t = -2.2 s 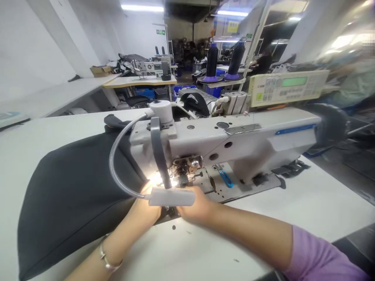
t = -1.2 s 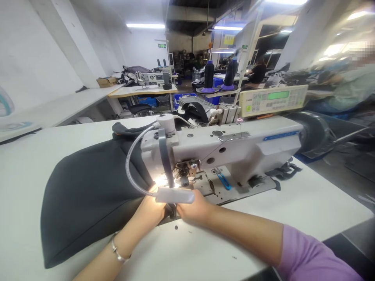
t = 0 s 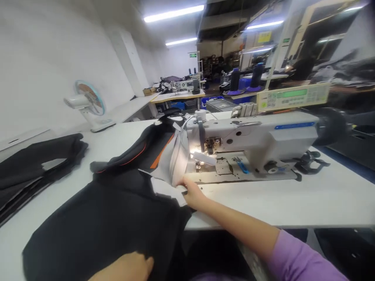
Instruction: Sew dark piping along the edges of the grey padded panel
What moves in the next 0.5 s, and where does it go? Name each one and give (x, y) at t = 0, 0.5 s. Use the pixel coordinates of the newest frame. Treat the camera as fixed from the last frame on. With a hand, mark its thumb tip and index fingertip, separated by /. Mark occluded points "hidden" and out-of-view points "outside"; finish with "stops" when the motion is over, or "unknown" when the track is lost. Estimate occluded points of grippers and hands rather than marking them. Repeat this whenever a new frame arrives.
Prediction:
black and grey padded seat cover panel: (120, 207) (102, 225)
left hand: outside (163, 179)/(161, 180)
right hand: (179, 197)/(176, 188) (170, 189)/(172, 182)

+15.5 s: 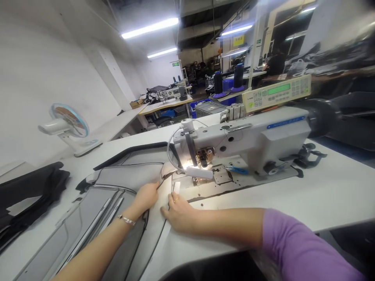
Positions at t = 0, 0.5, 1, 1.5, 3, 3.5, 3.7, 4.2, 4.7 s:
black and grey padded seat cover panel: (111, 211) (125, 202) (120, 203) (126, 200) (126, 198) (123, 198) (123, 199) (126, 201) (139, 202)
left hand: (156, 189)/(160, 184) (164, 183)/(167, 175) (158, 189)/(165, 183) (164, 185)/(170, 179) (165, 186)/(170, 180) (166, 186)/(170, 179) (165, 187)/(170, 180) (172, 189)/(175, 181) (186, 191)/(190, 183)
right hand: (169, 214)/(163, 204) (173, 195)/(170, 185) unknown

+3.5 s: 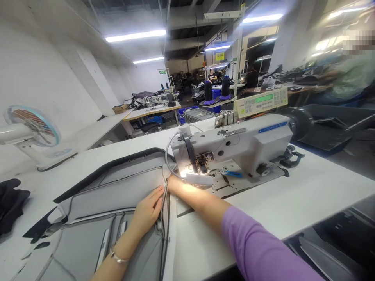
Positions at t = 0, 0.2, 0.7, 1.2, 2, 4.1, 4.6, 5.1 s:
black and grey padded seat cover panel: (108, 219) (109, 220) (112, 222) (130, 221) (133, 223) (146, 210) (145, 209) (142, 209)
left hand: (161, 198)/(164, 190) (160, 199)/(164, 190) (167, 200)/(170, 192) (184, 201)/(186, 191) (186, 190)/(187, 189) (184, 234)/(196, 238) (192, 214)/(196, 206) (191, 214)/(194, 203)

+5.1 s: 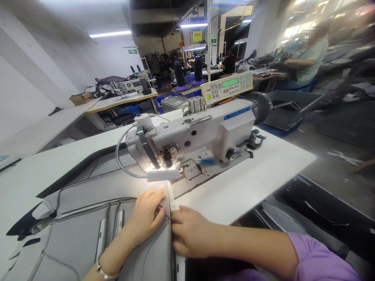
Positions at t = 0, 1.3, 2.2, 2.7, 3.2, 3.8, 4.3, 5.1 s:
black and grey padded seat cover panel: (103, 215) (98, 223) (98, 215) (90, 221) (93, 218) (104, 228) (107, 225) (115, 217)
left hand: (163, 207)/(167, 196) (155, 200)/(159, 187) (154, 197)/(157, 188) (149, 197)/(154, 192) (149, 196)/(152, 191) (165, 191)/(168, 188) (165, 192)/(165, 193) (169, 217)/(171, 213)
right hand: (174, 247)/(174, 233) (169, 257)/(167, 226) (161, 241)/(155, 204) (151, 250)/(145, 211) (155, 251)/(154, 208) (173, 236)/(167, 202) outside/(187, 279) (181, 260)/(179, 255)

